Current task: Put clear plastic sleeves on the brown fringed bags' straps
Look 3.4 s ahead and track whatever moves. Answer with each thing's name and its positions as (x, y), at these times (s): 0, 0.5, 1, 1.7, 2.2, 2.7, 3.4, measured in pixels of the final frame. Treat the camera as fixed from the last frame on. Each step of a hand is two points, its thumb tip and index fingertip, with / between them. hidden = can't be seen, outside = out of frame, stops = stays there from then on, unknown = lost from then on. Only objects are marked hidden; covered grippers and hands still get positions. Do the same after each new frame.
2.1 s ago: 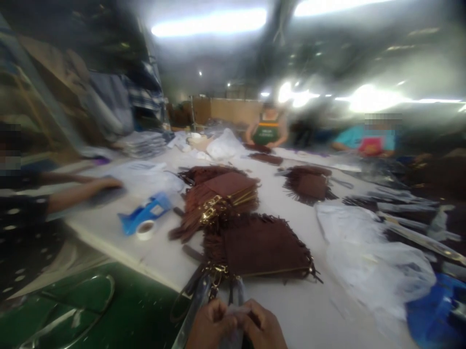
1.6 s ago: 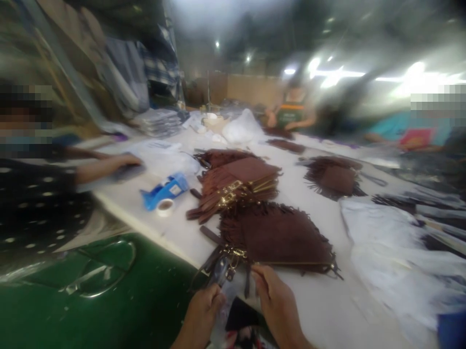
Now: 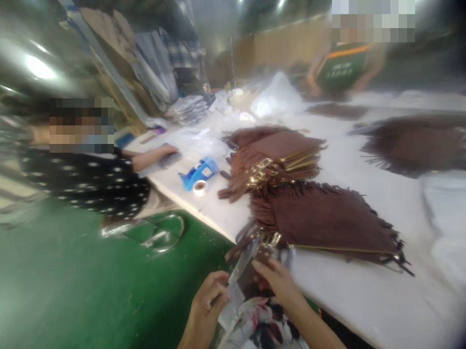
clear plastic sleeve: (232, 306) (236, 290) (236, 293) (224, 308) (224, 308) (227, 309) (228, 304)
brown bag strap with gold clasp: (255, 273) (251, 291) (254, 289) (251, 270) stops
left hand: (229, 292)/(231, 304) (235, 280)/(235, 290) (242, 275)/(238, 284) (229, 285)/(230, 296) (229, 284)/(231, 294) stops
right hand: (253, 260)/(253, 266) (245, 282)/(246, 279) (250, 277)/(251, 282) (256, 263)/(254, 258) (255, 264)/(254, 260) (256, 263)/(255, 259) (255, 265)/(255, 263)

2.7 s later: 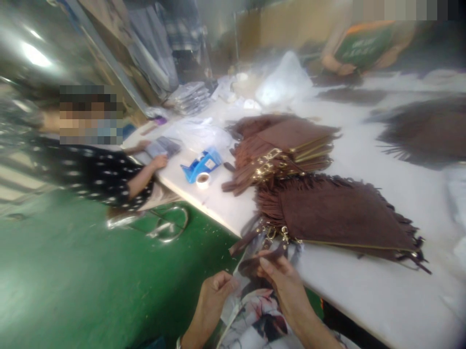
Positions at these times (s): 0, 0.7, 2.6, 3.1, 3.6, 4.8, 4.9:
clear plastic sleeve: (232, 302) (233, 298) (243, 292) (246, 293) (253, 291) (269, 267) (273, 267)
brown bag strap with gold clasp: (256, 264) (259, 267) hidden (263, 269) (265, 269) (270, 265) (273, 265)
left hand: (236, 281)/(236, 290) (237, 279)/(238, 287) (242, 287)/(241, 293) (244, 286)/(244, 291) (253, 284)/(253, 281) (267, 250)/(265, 258) (272, 246)/(269, 255)

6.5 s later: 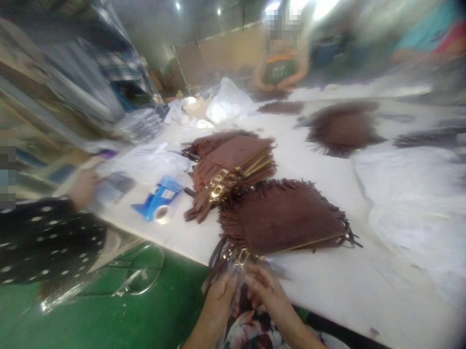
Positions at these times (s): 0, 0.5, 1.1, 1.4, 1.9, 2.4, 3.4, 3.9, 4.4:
clear plastic sleeve: (237, 291) (233, 296) (232, 284) (230, 287) (239, 292) (241, 297) (235, 302) (234, 312) (231, 320)
brown bag strap with gold clasp: (237, 291) (233, 293) (232, 284) (230, 287) (239, 292) (241, 297) (235, 302) (234, 312) (231, 320)
left hand: (237, 277)/(242, 285) (235, 271)/(240, 283) (233, 272)/(237, 290) (229, 275)/(233, 290) (239, 261)/(247, 277) (248, 255)/(253, 268) (240, 254)/(248, 263) (241, 268)/(244, 269) (246, 271)/(244, 270)
right hand: (247, 274)/(243, 271) (240, 271)/(241, 279) (254, 260)/(246, 249) (251, 254)/(241, 245) (258, 264)/(241, 250) (260, 262)/(246, 249) (250, 257)/(244, 253) (249, 257)/(244, 253) (253, 269)/(246, 271)

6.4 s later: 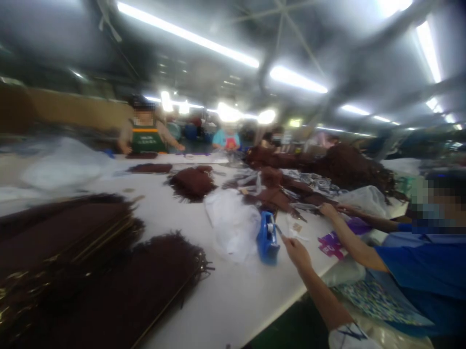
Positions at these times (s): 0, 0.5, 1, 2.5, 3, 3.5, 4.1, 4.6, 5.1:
piece of clear tape: hidden (274, 244) (264, 269) outside outside outside outside outside outside
right hand: (284, 235)/(284, 244) (277, 242)/(276, 250) (261, 270)/(262, 272) outside outside outside outside outside outside

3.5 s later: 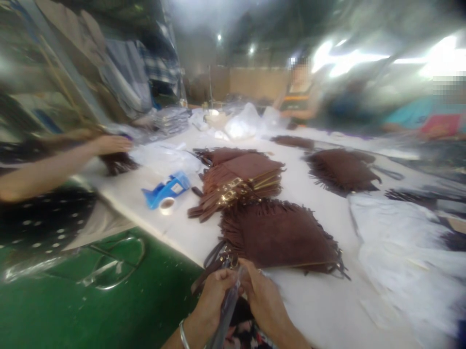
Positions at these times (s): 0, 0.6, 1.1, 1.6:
right hand: (249, 282)/(239, 262) (249, 285)/(237, 270) (246, 288)/(237, 273) (249, 286)/(243, 285)

